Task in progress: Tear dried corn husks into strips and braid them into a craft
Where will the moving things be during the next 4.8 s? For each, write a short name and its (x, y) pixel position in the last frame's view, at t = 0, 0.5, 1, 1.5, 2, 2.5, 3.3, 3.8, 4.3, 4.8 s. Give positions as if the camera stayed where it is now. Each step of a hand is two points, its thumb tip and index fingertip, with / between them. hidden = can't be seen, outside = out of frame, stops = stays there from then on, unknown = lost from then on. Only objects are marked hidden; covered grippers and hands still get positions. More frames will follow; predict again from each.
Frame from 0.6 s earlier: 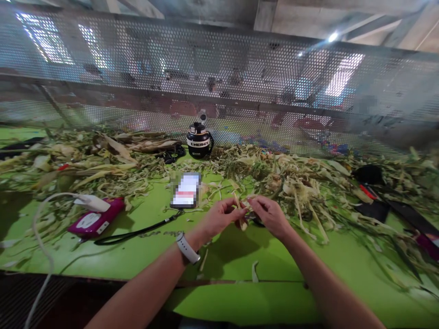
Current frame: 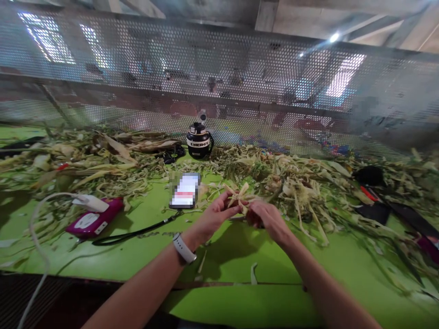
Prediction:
knotted corn husk strip: (239, 198) (241, 197) (239, 199) (246, 202) (245, 197) (246, 209) (247, 206) (242, 206) (239, 207) (238, 214)
left hand: (242, 209)/(243, 196) (238, 204)/(238, 195) (245, 207)/(240, 201) (244, 207)/(242, 200) (237, 200)/(241, 196) (246, 211)/(246, 210) (241, 204)/(240, 205) (246, 215)/(247, 206) (246, 214)/(247, 213) (243, 213)/(238, 222)
right hand: (250, 202)/(250, 217) (242, 211)/(244, 221) (242, 214)/(248, 228) (258, 198)/(258, 214) (259, 198)/(256, 202) (255, 199)/(249, 196) (258, 198)/(259, 210) (249, 206)/(250, 211) (244, 210)/(244, 207) (242, 210)/(242, 215)

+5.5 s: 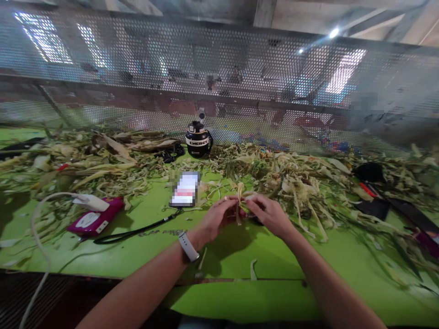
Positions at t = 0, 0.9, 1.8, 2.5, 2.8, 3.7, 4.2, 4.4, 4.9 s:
knotted corn husk strip: (239, 201) (241, 204) (247, 225) (241, 206) (236, 194) (234, 202) (225, 190) (230, 206) (232, 191)
left hand: (239, 202)/(240, 202) (250, 214)/(247, 213) (257, 231)/(253, 237) (249, 212)/(243, 224) (239, 201)/(242, 200) (238, 205)/(236, 202) (230, 194)/(228, 189) (230, 198)/(229, 201) (233, 198)/(227, 198)
right hand: (247, 202)/(249, 209) (248, 203)/(244, 200) (239, 211)/(235, 214) (249, 199)/(246, 206) (250, 198)/(247, 206) (243, 198)/(241, 201) (267, 188)/(265, 191) (261, 194)/(258, 197) (258, 194)/(254, 196)

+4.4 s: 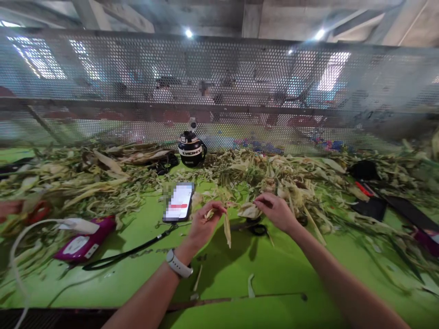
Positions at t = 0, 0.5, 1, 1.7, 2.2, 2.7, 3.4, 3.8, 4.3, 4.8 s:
knotted corn husk strip: (224, 219) (226, 203) (226, 206) (222, 209) (211, 195) (234, 213) (234, 235) (234, 235) hidden hidden
small pale corn husk piece: (249, 212) (249, 212) (249, 212) (249, 212) (249, 212) (249, 212) (267, 198) (259, 208) (245, 207) hidden
left hand: (224, 210)/(224, 213) (226, 210)/(222, 210) (229, 214)/(229, 203) (230, 213)/(231, 207) (216, 201)/(215, 199) (236, 219)/(238, 216) (227, 211)/(228, 214) (238, 198)/(239, 204) (245, 211)/(245, 213) (237, 215)/(240, 210)
right hand: (255, 203)/(253, 205) (254, 203)/(250, 204) (259, 181)/(258, 183) (241, 156)/(245, 159) (242, 179)/(243, 179) (249, 193)/(249, 183) (266, 177)/(260, 171) (251, 190)/(242, 189) (247, 202)/(245, 213) (282, 153)/(290, 160)

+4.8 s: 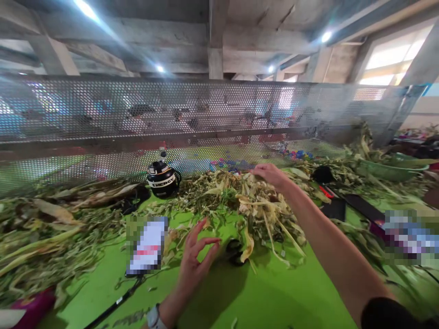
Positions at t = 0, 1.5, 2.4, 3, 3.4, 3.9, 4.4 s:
long tapered corn husk: hidden (258, 238) (211, 254) (210, 259) (213, 259) (208, 251) (78, 276)
left hand: (214, 246)/(217, 239) (224, 256)/(225, 240) (217, 245)/(217, 241) (216, 248)/(216, 241) (215, 250)/(215, 254) (209, 263)/(203, 271) (82, 254)/(77, 254)
right hand: (248, 173)/(256, 178) (248, 180)/(247, 182) (212, 244)/(220, 244) (212, 257)/(226, 254) (218, 252)/(225, 255) (226, 240)/(224, 241) (239, 220)/(240, 225)

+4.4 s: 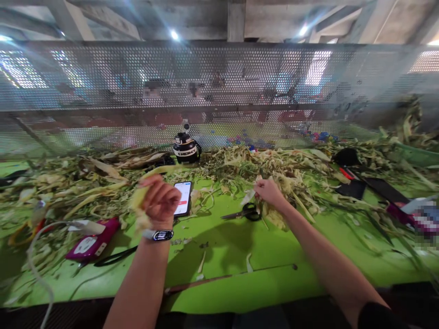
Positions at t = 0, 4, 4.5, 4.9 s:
long tapered corn husk: (142, 203) hidden (206, 208) (220, 208)
left hand: (143, 189)/(139, 188) (214, 192)/(212, 181) (209, 183)/(209, 178) (228, 184)/(227, 182)
right hand: (255, 189)/(256, 193) (260, 182)/(256, 183) (248, 187)/(248, 193) (243, 190)/(243, 190)

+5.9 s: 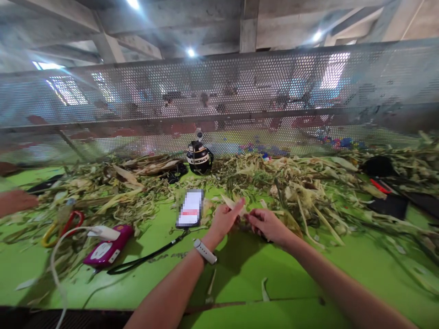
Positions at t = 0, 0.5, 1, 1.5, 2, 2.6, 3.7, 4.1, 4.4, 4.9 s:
black-handled scissors: (262, 229) (262, 229) (262, 229) (262, 229) (262, 229) (266, 224) (283, 204) (280, 203) (263, 212) (259, 216)
long tapered corn husk: (237, 212) (240, 217) (234, 215) (235, 214) (239, 236) (234, 225) (235, 225) (234, 224) (234, 221) (235, 225)
left hand: (246, 203)/(241, 220) (249, 205)/(243, 220) (244, 200)/(239, 222) (239, 197)/(239, 202) (248, 213)/(246, 221) (235, 197)/(243, 205) (243, 209)/(248, 219) (237, 198)/(245, 204) (236, 196)/(244, 204) (245, 202)/(244, 203)
right hand: (242, 217)/(249, 224) (247, 213)/(247, 224) (250, 228)/(248, 235) (244, 268)/(259, 258) (289, 227)/(285, 227) (281, 231)/(276, 226) (275, 209)/(282, 211) (271, 206)/(279, 209) (266, 216)/(271, 218) (260, 210)/(261, 213)

